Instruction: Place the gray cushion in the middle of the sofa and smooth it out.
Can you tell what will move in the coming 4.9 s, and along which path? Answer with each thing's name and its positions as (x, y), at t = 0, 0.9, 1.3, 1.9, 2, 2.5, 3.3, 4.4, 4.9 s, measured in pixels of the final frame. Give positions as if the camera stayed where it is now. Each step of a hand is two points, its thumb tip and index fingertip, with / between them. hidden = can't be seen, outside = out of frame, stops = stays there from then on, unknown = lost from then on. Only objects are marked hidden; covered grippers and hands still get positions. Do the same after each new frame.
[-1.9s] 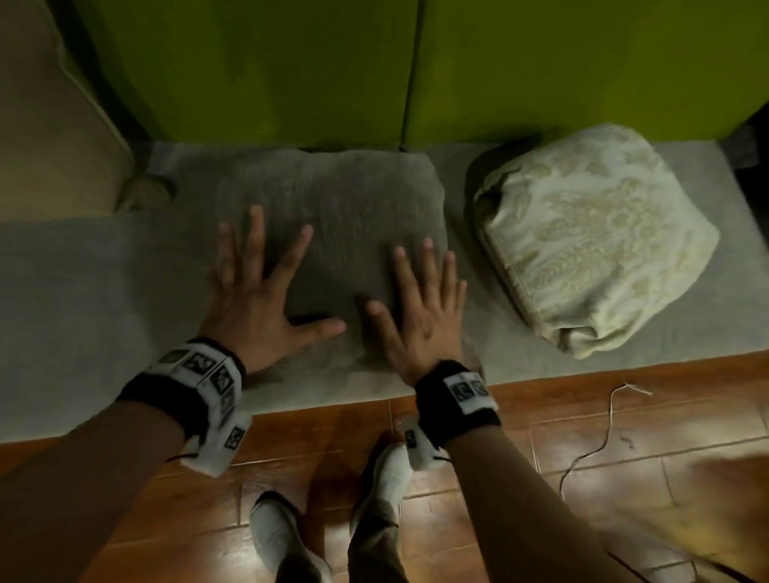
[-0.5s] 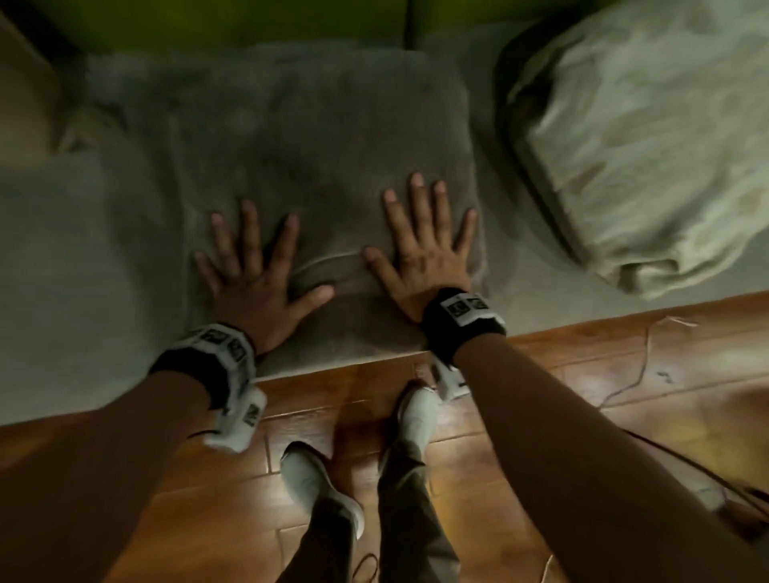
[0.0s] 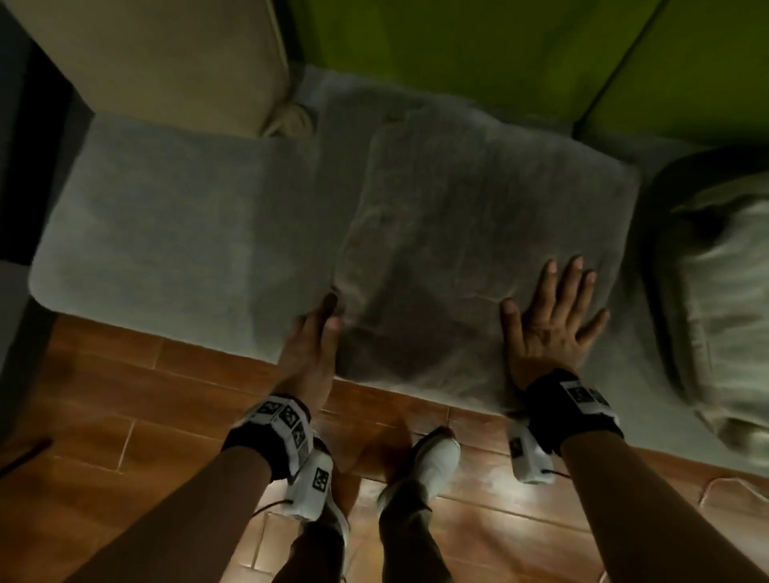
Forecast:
gray cushion: (471, 255) (505, 264) (484, 271) (496, 252) (482, 253) (461, 251) (478, 251) (472, 262) (496, 220)
left hand: (336, 318)/(333, 301) (491, 253)/(479, 177) (461, 292)/(462, 237) (502, 202)/(519, 148) (479, 211)/(499, 162) (445, 215)/(455, 169) (420, 94)/(418, 111) (375, 88)/(371, 101) (449, 154)/(456, 109)
right hand: (506, 302)/(548, 261) (547, 263)/(554, 192) (513, 296)/(509, 243) (589, 224)/(586, 158) (553, 235)/(545, 181) (522, 240)/(535, 191) (631, 178)/(614, 181) (654, 138)/(653, 146) (586, 185)/(575, 133)

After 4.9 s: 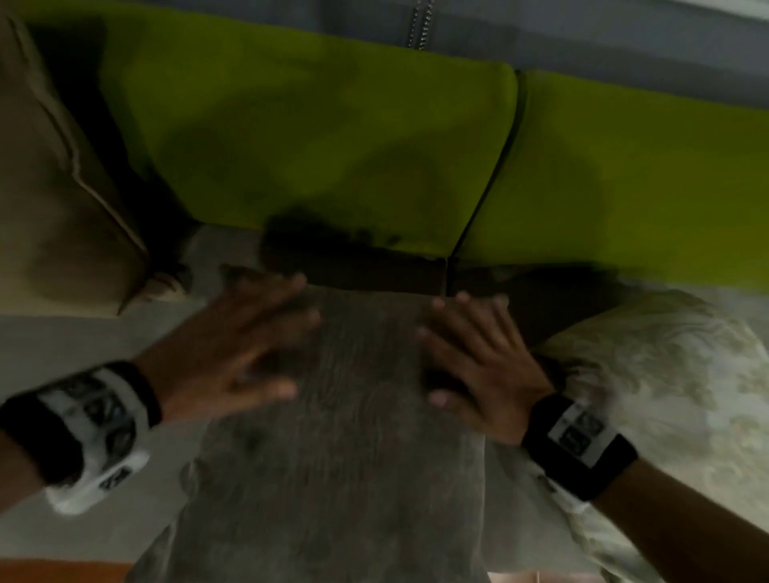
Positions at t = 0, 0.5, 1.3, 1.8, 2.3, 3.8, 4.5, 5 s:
gray cushion: (346, 439) (338, 412) (339, 436) (339, 438) (337, 445) (340, 424) (346, 418) (338, 440)
left hand: (291, 379)/(304, 313) (277, 393)/(296, 321) (213, 263)/(211, 264) (241, 293)/(240, 284) (227, 271)/(232, 263) (261, 380)/(270, 310) (306, 393)/(325, 340) (300, 355)/(325, 310)
right hand: (430, 388)/(418, 328) (403, 378)/(396, 331) (485, 297)/(505, 286) (480, 318)/(511, 298) (480, 297)/(490, 296) (436, 412)/(439, 337) (414, 392)/(416, 337) (434, 328)/(431, 301)

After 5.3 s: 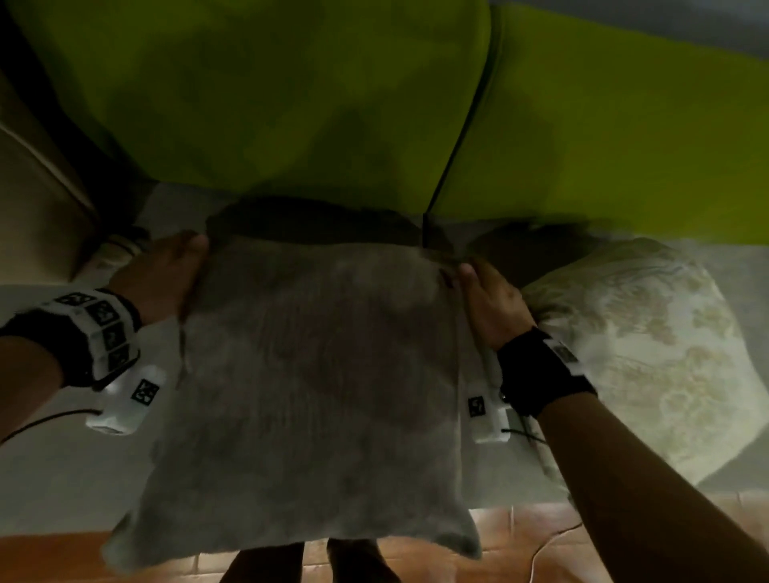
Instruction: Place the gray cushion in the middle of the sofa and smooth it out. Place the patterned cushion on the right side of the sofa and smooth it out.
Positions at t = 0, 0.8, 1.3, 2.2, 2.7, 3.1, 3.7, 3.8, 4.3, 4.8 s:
gray cushion: (315, 394) (322, 394) (327, 379) (390, 209) (376, 192) (366, 205) stops
cream floral patterned cushion: (649, 361) (649, 361) (649, 361) (649, 361) (649, 361) (649, 361) (634, 378) (620, 374) (694, 376) (712, 360)
left hand: (208, 237)/(204, 235) (177, 236)/(169, 230) (245, 339)/(232, 328) (365, 261)/(307, 175) (363, 228)/(294, 160) (387, 354)/(394, 345) (681, 345)/(645, 284) (679, 340)/(612, 255) (753, 368)/(672, 327) (768, 433)/(705, 368)
right hand: (465, 262)/(464, 258) (476, 313)/(476, 328) (435, 362)/(452, 365) (525, 250)/(550, 199) (496, 250)/(576, 176) (633, 395)/(668, 338) outside (749, 483)/(746, 475) outside outside

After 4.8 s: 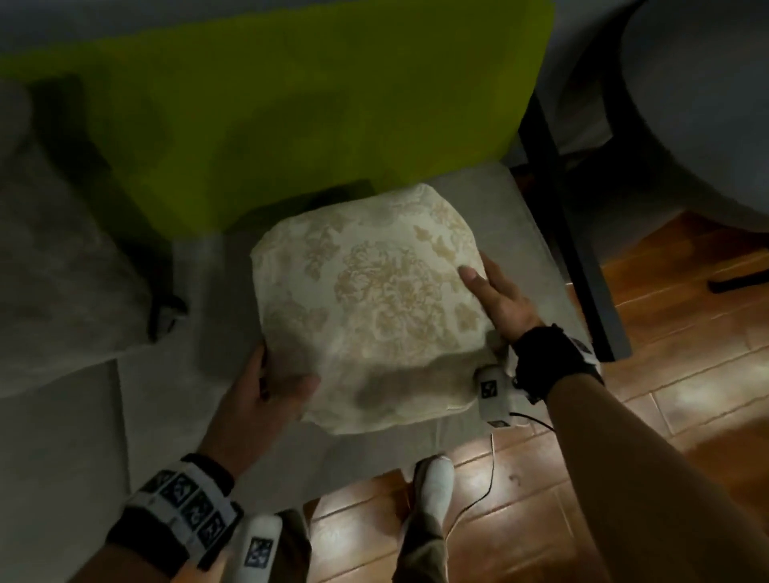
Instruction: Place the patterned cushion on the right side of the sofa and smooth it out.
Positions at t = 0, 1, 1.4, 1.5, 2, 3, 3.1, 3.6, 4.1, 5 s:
cream floral patterned cushion: (375, 307) (380, 303) (376, 302) (377, 301) (377, 304) (379, 317) (383, 318) (388, 324) (377, 318) (377, 326)
left hand: (322, 379)/(286, 329) (327, 422)/(331, 403) (332, 419)/(317, 405) (331, 411)/(318, 403) (316, 420)/(309, 392) (268, 467)/(271, 471) (252, 453)/(241, 450) (406, 384)/(368, 321) (400, 373)/(366, 320) (407, 399)/(367, 331)
right hand: (465, 266)/(471, 247) (480, 385)/(489, 363) (505, 377)/(510, 370) (520, 379)/(534, 372) (508, 399)/(516, 368) (546, 387)/(546, 385) (557, 385)/(548, 366) (427, 367)/(435, 320) (478, 384)/(495, 348) (429, 396)/(457, 349)

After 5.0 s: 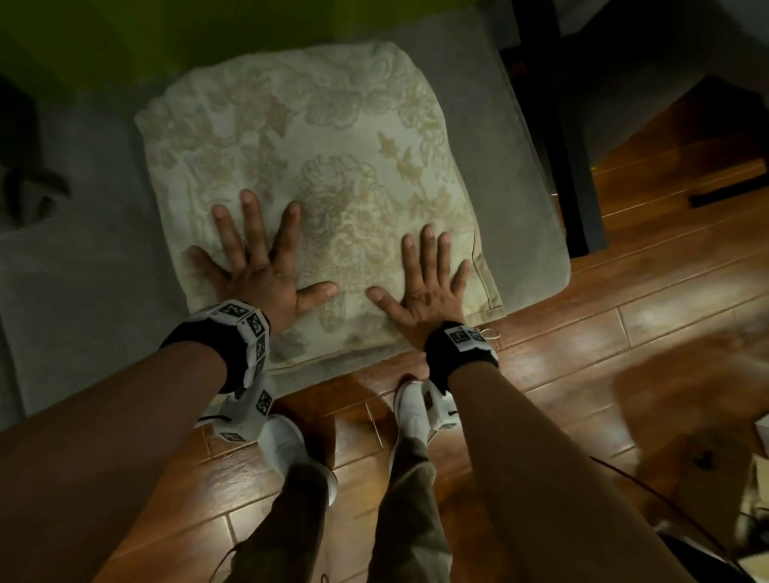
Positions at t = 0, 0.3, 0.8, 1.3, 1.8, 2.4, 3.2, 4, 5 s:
cream floral patterned cushion: (310, 204) (312, 203) (319, 211) (322, 193) (321, 207) (306, 191) (324, 182) (332, 196) (314, 204)
left hand: (345, 287)/(294, 205) (343, 283)/(287, 201) (309, 292)/(243, 245) (234, 337)/(196, 330) (198, 379)/(179, 380) (333, 311)/(275, 250) (219, 300)/(212, 290) (285, 206)/(261, 149) (162, 94)/(156, 122)
right hand: (374, 288)/(409, 234) (411, 299)/(428, 232) (340, 258)/(333, 196) (339, 247)/(339, 184) (287, 342)/(238, 292) (335, 266)/(371, 176) (497, 287)/(472, 231) (396, 180)/(378, 118) (411, 75)/(412, 100)

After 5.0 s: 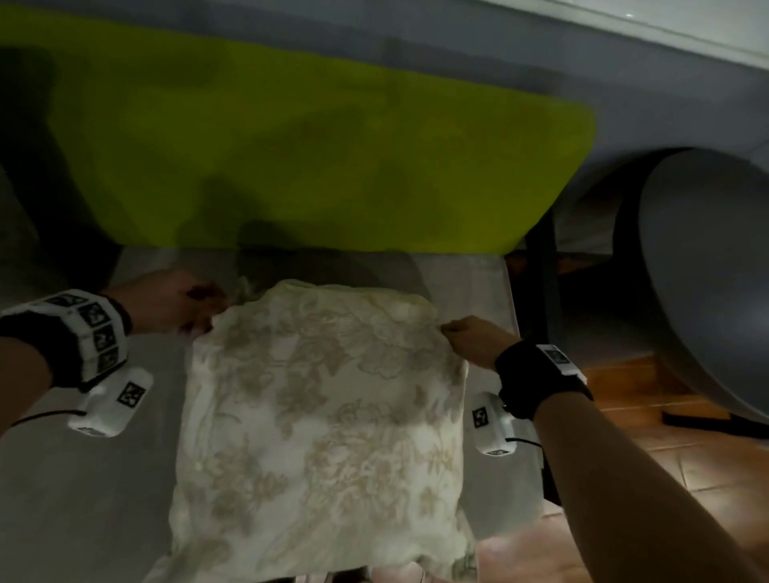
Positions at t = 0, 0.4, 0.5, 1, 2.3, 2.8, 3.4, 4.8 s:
cream floral patterned cushion: (324, 430) (322, 438) (323, 441) (332, 450) (339, 417) (340, 403) (334, 392) (322, 399)
left hand: (230, 303)/(216, 318) (213, 343)/(245, 309) (210, 347)/(244, 311) (216, 342)/(224, 323) (256, 303)/(247, 250) (325, 416)/(327, 328) (309, 381)/(306, 309) (210, 250)/(195, 249)
right hand: (436, 331)/(432, 339) (434, 326)/(432, 329) (430, 334)/(424, 328) (441, 357)/(430, 351) (429, 342)/(414, 291) (378, 389)/(372, 323) (403, 353)/(417, 306) (455, 266)/(469, 252)

